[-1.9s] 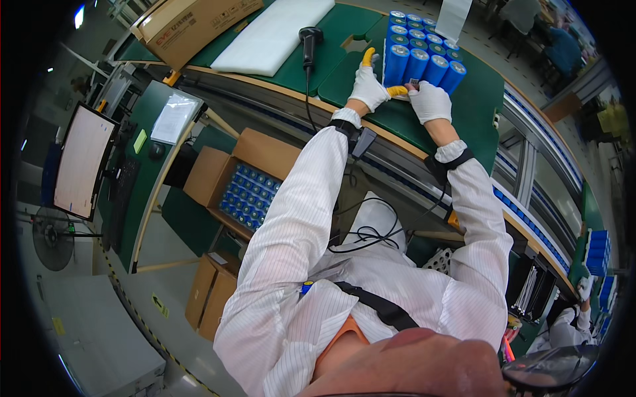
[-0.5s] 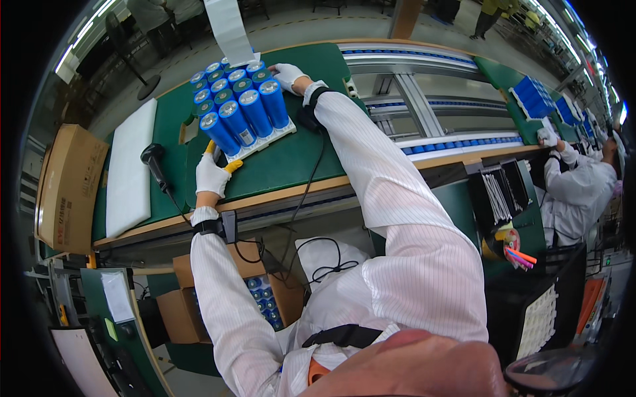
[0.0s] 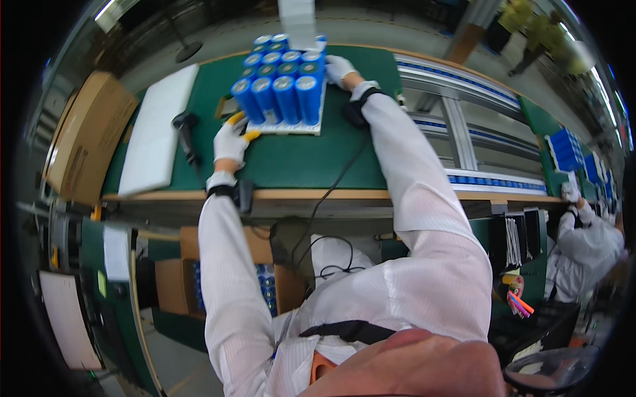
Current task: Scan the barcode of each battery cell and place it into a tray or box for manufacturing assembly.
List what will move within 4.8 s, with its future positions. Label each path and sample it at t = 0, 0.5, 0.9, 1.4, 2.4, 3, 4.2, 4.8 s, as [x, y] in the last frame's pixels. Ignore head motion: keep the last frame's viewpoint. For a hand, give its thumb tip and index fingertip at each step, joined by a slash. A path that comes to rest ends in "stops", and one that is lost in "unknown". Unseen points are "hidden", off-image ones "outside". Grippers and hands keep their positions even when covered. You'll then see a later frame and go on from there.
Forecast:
white tray of blue battery cells: [283, 87] [299, 84] [304, 86] [301, 90] [295, 97] [290, 97] [295, 87] [288, 95]
white label paper strip: [298, 22] [298, 22] [298, 22] [298, 22] [298, 22] [298, 22] [298, 22] [318, 26]
left hand: [259, 131]/[245, 113] [283, 151]/[248, 122] [270, 141]/[250, 118] [262, 132]/[248, 112] [292, 151]/[255, 118] [269, 134]/[251, 111] [266, 136]/[244, 116] outside
right hand: [324, 65]/[321, 68] [353, 91]/[350, 87] [361, 108]/[353, 105] [345, 68]/[339, 69] [349, 105]/[341, 106] [321, 58]/[314, 59] [329, 3]/[333, 6] outside

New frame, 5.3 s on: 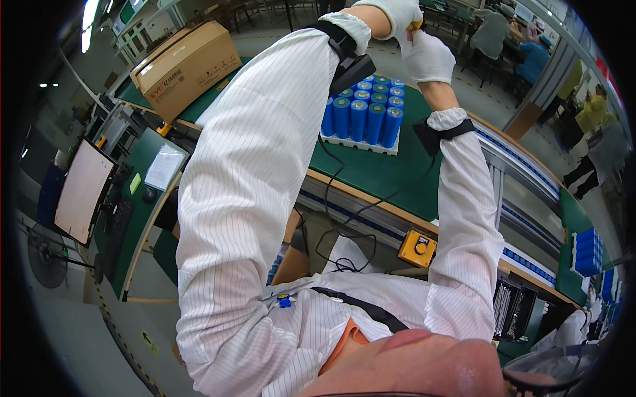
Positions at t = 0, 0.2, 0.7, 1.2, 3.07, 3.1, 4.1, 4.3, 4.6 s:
white label paper strip: [405, 45] [406, 58] [404, 103] [303, 200] hidden hidden hidden hidden hidden
left hand: [407, 27]/[404, 23] [415, 17]/[412, 15] [382, 76]/[381, 51] [294, 201]/[290, 192] [237, 284]/[232, 283] [237, 285]/[231, 283] [237, 281]/[231, 282] stops
right hand: [405, 35]/[413, 40] [402, 37]/[408, 38] [432, 61]/[419, 62] [303, 179]/[296, 181] [285, 243]/[287, 241] [286, 244]/[288, 243] [297, 244]/[298, 244] stops

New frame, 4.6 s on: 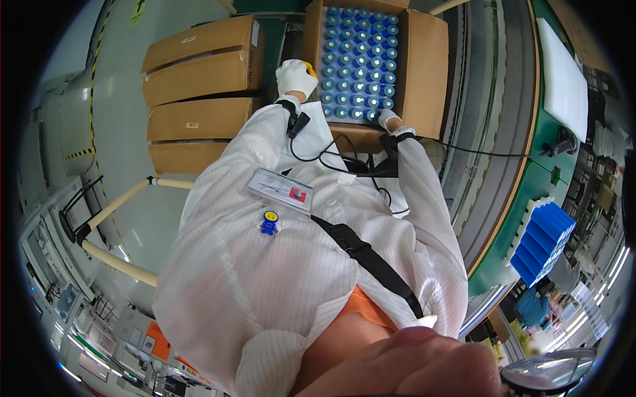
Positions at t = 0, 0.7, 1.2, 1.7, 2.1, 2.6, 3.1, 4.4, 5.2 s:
printed sheet in clear sleeve: outside outside outside outside outside outside outside hidden [536, 153]
left hand: [312, 72]/[307, 68] [307, 75]/[304, 68] [308, 65]/[303, 59] [520, 201]/[528, 191] [520, 191]/[528, 189] [531, 172]/[531, 182] outside outside [487, 124]/[483, 114]
right hand: [380, 116]/[376, 114] [371, 117]/[371, 114] [423, 127]/[422, 118] [504, 252]/[506, 249] [506, 248]/[507, 242] [505, 240]/[508, 236] [504, 241]/[507, 239] [501, 253]/[505, 254] [520, 189]/[511, 183]

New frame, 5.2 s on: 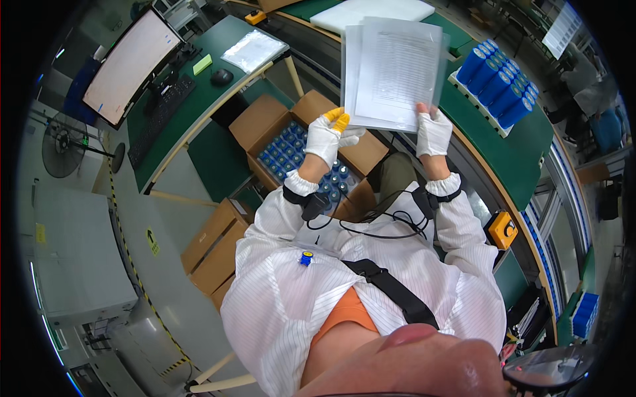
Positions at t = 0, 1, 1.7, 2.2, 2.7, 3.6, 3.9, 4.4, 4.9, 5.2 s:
printed sheet in clear sleeve: [396, 74] [526, 148] [519, 145] stops
left hand: [346, 114]/[346, 112] [233, 72]/[225, 79] [345, 202]/[349, 197] [343, 206]/[350, 205] [343, 194]/[347, 189] [336, 202]/[335, 199] [336, 202]/[335, 199] [337, 201]/[336, 200] [342, 203]/[336, 199] [345, 203]/[337, 198]
right hand: [416, 101]/[414, 107] [535, 173]/[535, 173] [529, 163]/[530, 164] [532, 159]/[537, 165] [517, 184]/[520, 184] [507, 193]/[506, 202] [508, 194]/[506, 203] [507, 195]/[503, 204] [498, 195]/[499, 203] [492, 195]/[495, 204]

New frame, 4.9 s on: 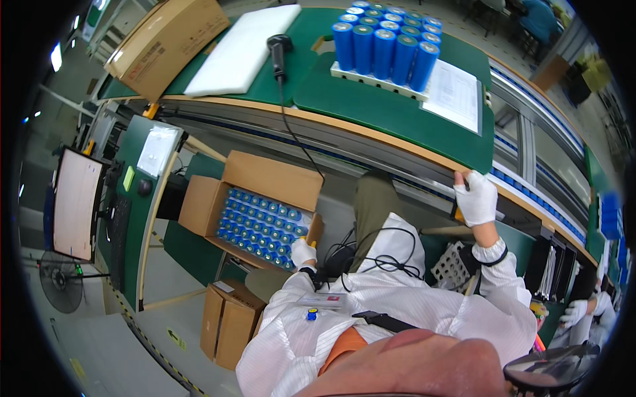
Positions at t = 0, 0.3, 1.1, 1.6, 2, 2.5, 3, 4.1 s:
right hand: [456, 174]/[462, 181] [449, 177]/[458, 184] [428, 194]/[439, 194] [428, 197]/[437, 194] [428, 197]/[437, 193] [426, 201]/[435, 198] [421, 203]/[430, 201] [436, 202]/[440, 194]

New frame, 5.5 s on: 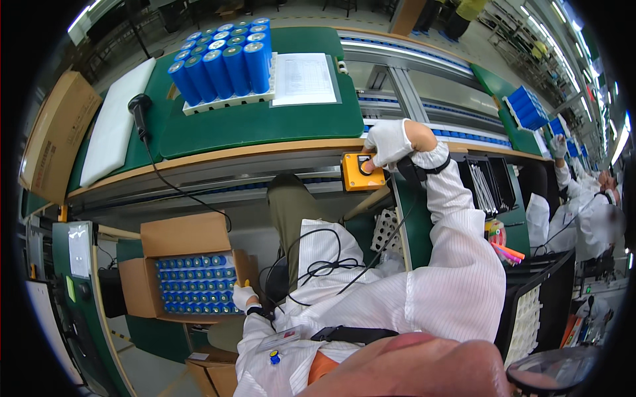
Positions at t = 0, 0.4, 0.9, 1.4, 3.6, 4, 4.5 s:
black barcode scanner: [139, 111] [139, 111] [139, 111] [139, 111] [190, 81] [172, 87] [172, 85]
white foam sheet: [113, 123] [113, 123] [113, 123] [113, 123] [156, 95] [145, 108] [137, 114]
left hand: [245, 286]/[240, 284] [247, 287]/[242, 284] [247, 286]/[242, 285] [248, 286]/[243, 285] [167, 119]/[154, 114] [157, 126]/[149, 118] [141, 134]/[134, 122]
right hand: [368, 169]/[369, 156] [369, 169]/[372, 155] [368, 170]/[373, 155] [371, 171]/[373, 155] [174, 106]/[176, 93] [156, 113]/[159, 98] [164, 109]/[163, 92]

